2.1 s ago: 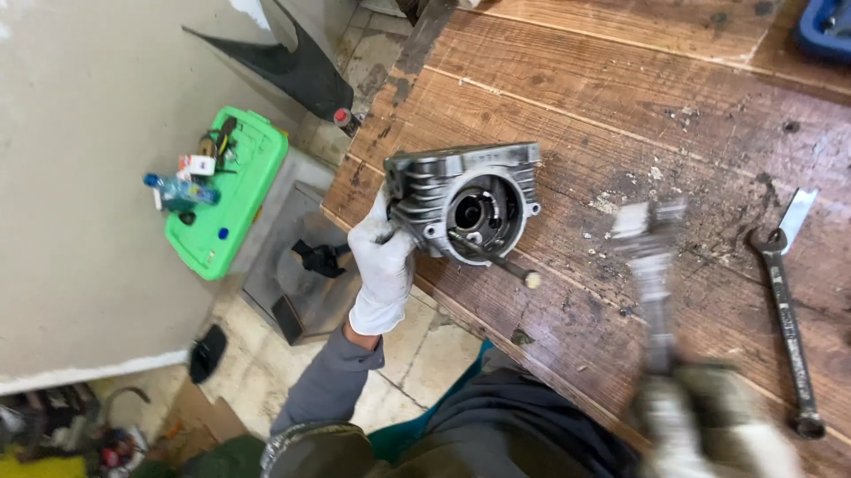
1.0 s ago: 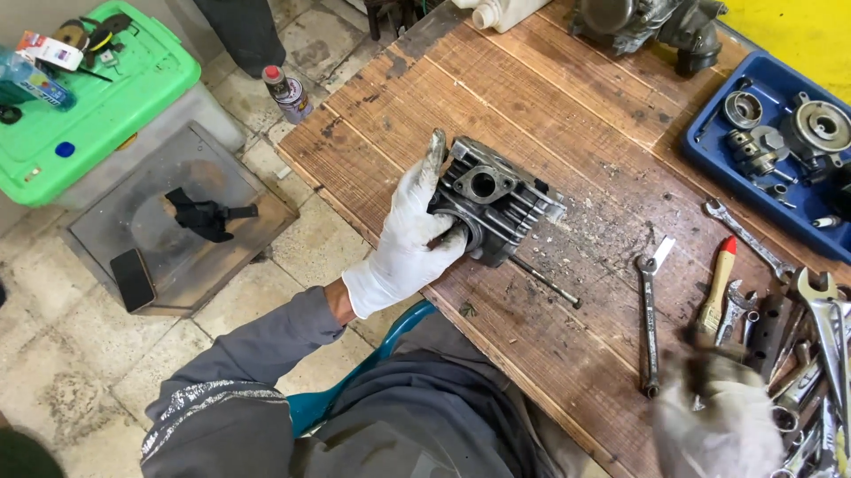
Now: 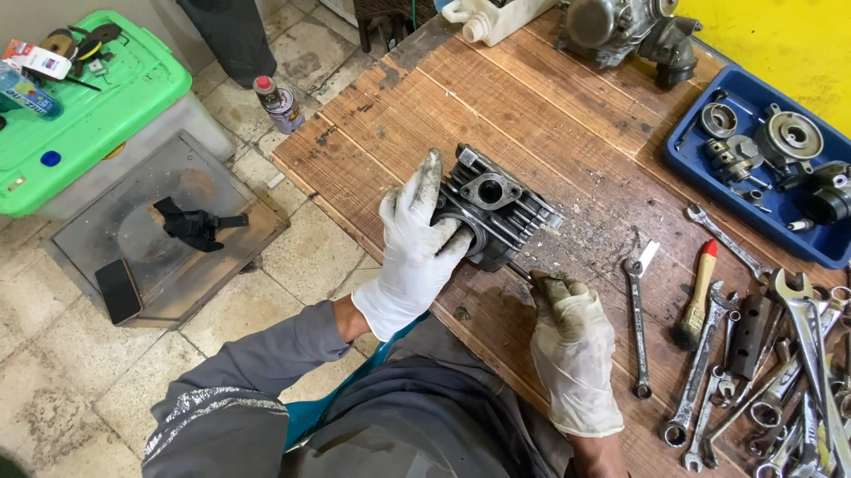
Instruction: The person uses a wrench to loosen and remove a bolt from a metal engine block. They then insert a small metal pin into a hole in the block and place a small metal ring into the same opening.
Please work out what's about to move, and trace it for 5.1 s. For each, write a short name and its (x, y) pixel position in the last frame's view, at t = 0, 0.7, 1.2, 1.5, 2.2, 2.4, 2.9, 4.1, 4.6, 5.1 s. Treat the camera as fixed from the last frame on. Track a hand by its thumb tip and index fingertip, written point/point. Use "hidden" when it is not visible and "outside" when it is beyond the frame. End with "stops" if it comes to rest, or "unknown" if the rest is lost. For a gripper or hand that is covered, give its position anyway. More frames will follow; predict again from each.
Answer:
grey metal engine cylinder head: (493, 208) (493, 211) (494, 209) (490, 208) (478, 204) (471, 201) (472, 202) (479, 203) stops
dark combination wrench: (638, 328) (638, 328) (638, 328) (631, 288) (651, 325) (564, 318) (555, 308) (646, 338) stops
long steel bolt: (531, 279) (530, 281) (531, 279) (534, 283) (501, 269) (488, 262) (487, 266) (529, 282) (529, 288) (532, 288)
left hand: (469, 232)/(448, 236) (470, 225)/(457, 224) (461, 239)/(455, 235) (467, 227)/(451, 240) (452, 212)/(449, 193) (445, 211)/(442, 219) (446, 212)/(443, 196) (453, 225)/(432, 228) stops
right hand: (547, 294)/(542, 287) (543, 297)/(546, 294) (543, 294)/(543, 288) (593, 315)/(628, 297) (687, 341)/(668, 317) (589, 331)/(565, 314) (565, 320)/(538, 308) (554, 303)/(554, 295) (550, 310)/(555, 304) (555, 320)/(554, 306)

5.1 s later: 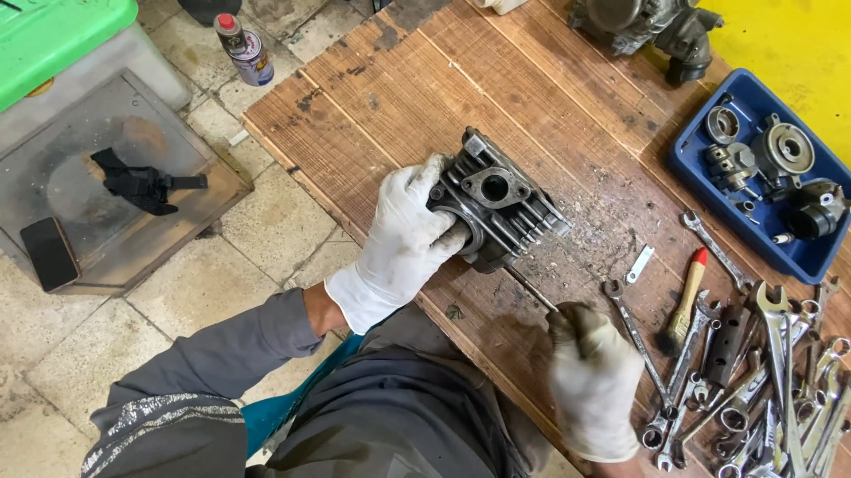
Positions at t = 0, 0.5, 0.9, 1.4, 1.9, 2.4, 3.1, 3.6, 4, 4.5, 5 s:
long steel bolt: (535, 292) (532, 290) (536, 293) (536, 294) (538, 296) (539, 296) (545, 315) (528, 319) (588, 312) (587, 304) (589, 303)
left hand: (462, 224)/(435, 228) (457, 221)/(436, 226) (462, 226)/(437, 224) (466, 227)/(442, 227) (466, 227)/(443, 227) (471, 227)/(450, 227) (451, 238)/(448, 210) (477, 225)/(468, 216) (472, 227)/(456, 217) (443, 238)/(434, 168) (463, 240)/(448, 181)
right hand: (557, 328)/(557, 313) (557, 310)/(556, 297) (566, 308)/(558, 311) (556, 321)/(568, 306) (566, 314)/(568, 299) (560, 325)/(570, 308) (602, 322)/(626, 309) (533, 336)/(540, 321) (600, 311)/(605, 309) (595, 325)/(604, 311) (593, 324)/(603, 310)

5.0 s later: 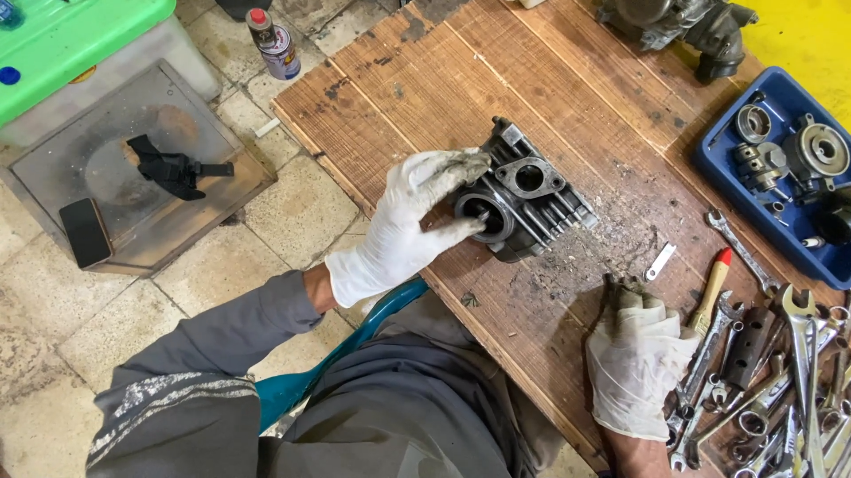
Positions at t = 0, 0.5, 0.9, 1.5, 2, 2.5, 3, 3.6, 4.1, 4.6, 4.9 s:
grey metal engine cylinder head: (523, 191) (530, 190) (600, 164) (595, 142) (570, 164) (583, 169) (579, 166) (581, 171) stops
long steel bolt: (608, 300) (618, 319) (628, 337) stops
small metal rocker arm with ring: hidden hidden hidden hidden hidden hidden hidden outside (661, 268) (643, 268) (639, 265)
left hand: (485, 227)/(473, 166) (483, 199)/(496, 150) (598, 147)/(612, 103) (582, 131)/(580, 79) (570, 112)/(572, 119) (539, 176)/(552, 110) (544, 209)/(542, 121) (567, 224)/(551, 142) (531, 195)/(516, 147) (559, 179)/(536, 128) (611, 276)/(616, 227)
right hand: (611, 320)/(622, 306) (521, 291)/(642, 200) (579, 226)/(675, 134) (593, 178)/(662, 127) (659, 121)/(651, 167) outside (828, 221)/(838, 210) outside (650, 291)/(659, 258) (636, 291)/(660, 266) (690, 300)/(714, 279)

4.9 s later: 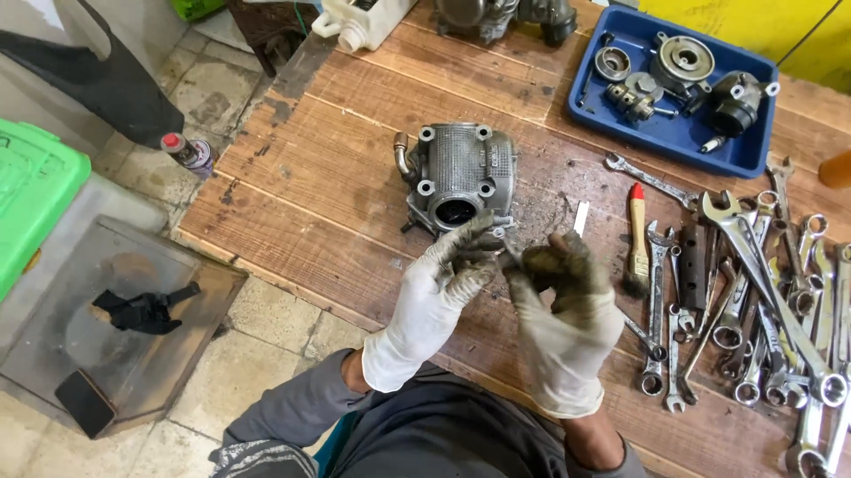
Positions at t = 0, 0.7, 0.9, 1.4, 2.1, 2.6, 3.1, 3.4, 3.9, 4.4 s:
small metal rocker arm with ring: (509, 255) (513, 264) (515, 260) (516, 259) (507, 257) (466, 239) (450, 219) (459, 212) (461, 210) (449, 213)
left hand: (488, 276)/(485, 226) (498, 275)/(496, 253) (502, 276)/(499, 255) (502, 280)/(499, 257) (491, 258)/(501, 276) (462, 261)/(459, 250) (445, 228)/(439, 233) (453, 219)/(449, 231) (456, 219)/(455, 231) (447, 221)/(448, 234)
right hand: (564, 269)/(569, 245) (525, 265)/(563, 219) (529, 261)/(565, 217) (528, 257)/(564, 217) (524, 243)/(549, 220) (477, 230)/(503, 189) (509, 243)/(536, 202) (507, 242)/(537, 194) (485, 235)/(514, 197) (480, 234)/(505, 213)

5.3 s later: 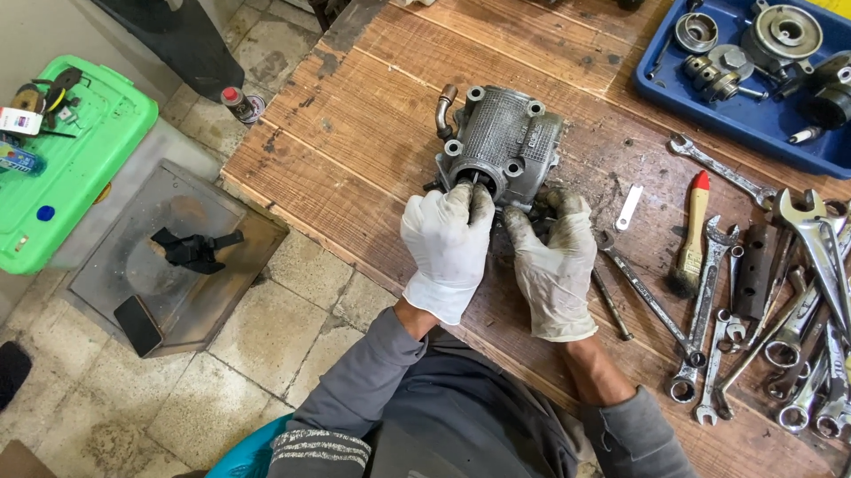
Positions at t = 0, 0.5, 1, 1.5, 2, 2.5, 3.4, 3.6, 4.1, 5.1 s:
left hand: (471, 189)/(467, 194) (479, 190)/(465, 195) (479, 189)/(470, 202) (469, 183)/(462, 195) (470, 186)/(462, 187) (471, 187)/(463, 189) (479, 187)/(481, 198) (473, 188)/(474, 215) (478, 184)/(475, 202) (459, 188)/(450, 203)

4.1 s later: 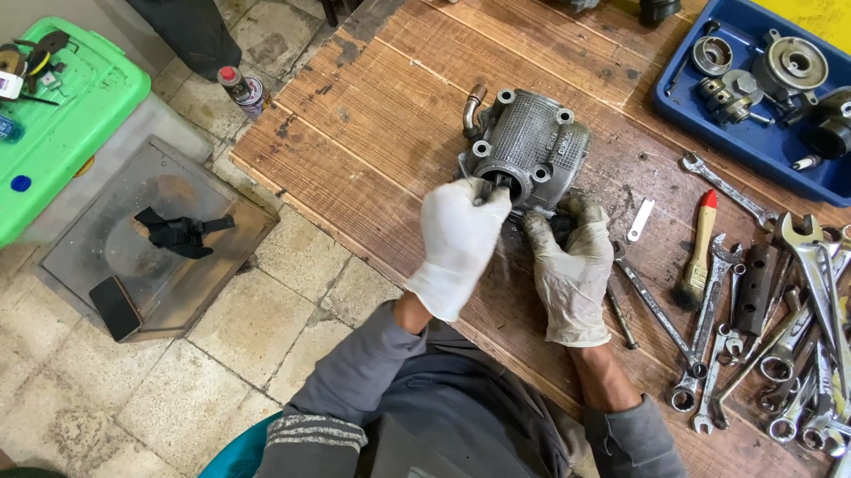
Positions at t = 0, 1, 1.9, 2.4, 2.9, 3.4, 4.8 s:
left hand: (506, 186)/(501, 204) (491, 189)/(480, 203) (486, 190)/(475, 199) (481, 189)/(472, 193) (488, 186)/(477, 187) (484, 184)/(475, 194) (486, 186)/(478, 184)
right hand: (526, 208)/(555, 191) (520, 209)/(550, 191) (547, 211)/(569, 184) (504, 257)/(500, 196) (509, 265)/(510, 209) (536, 230)/(553, 202) (517, 233)/(542, 204)

